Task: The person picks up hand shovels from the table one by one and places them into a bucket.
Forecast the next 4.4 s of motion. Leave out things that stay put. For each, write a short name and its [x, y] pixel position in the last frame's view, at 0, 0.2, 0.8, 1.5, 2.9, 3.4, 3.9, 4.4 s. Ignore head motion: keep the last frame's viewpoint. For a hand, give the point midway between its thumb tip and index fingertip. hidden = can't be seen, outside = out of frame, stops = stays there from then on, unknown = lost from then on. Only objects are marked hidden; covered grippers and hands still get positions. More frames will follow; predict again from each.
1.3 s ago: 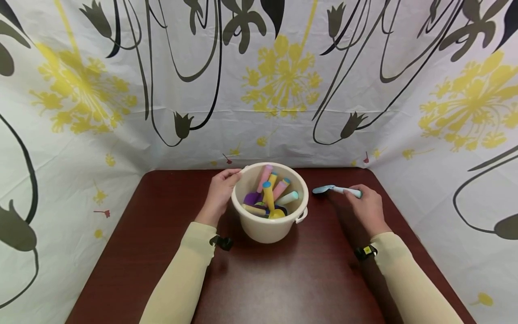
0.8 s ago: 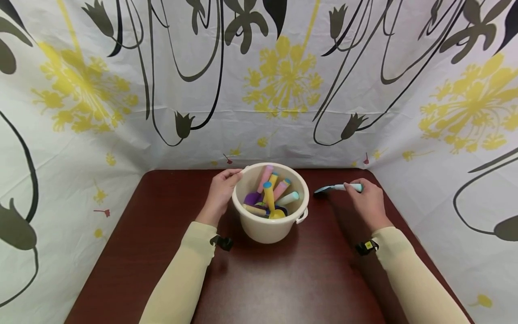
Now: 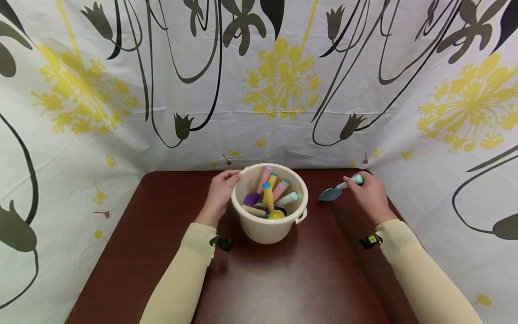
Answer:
light blue toy shovel: [340, 187] [340, 188] [341, 184] [341, 175] [316, 164] [295, 178] [288, 186] [285, 193]
right hand: [355, 182] [357, 181] [358, 173] [358, 162] [329, 151] [301, 168] [292, 176] [287, 184]

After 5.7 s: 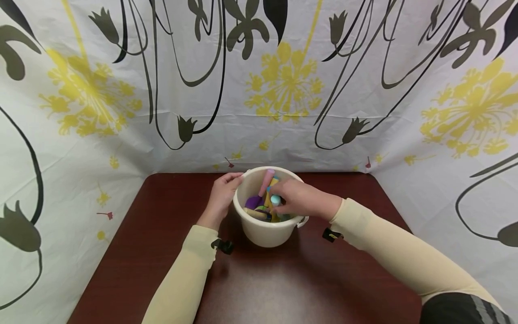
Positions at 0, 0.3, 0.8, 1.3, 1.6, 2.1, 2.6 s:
light blue toy shovel: [276, 201] [274, 205] [265, 210] [259, 213] [258, 214] [258, 214] [266, 217]
right hand: [278, 208] [277, 212] [272, 216] [268, 219] [266, 218] [265, 215] [280, 204]

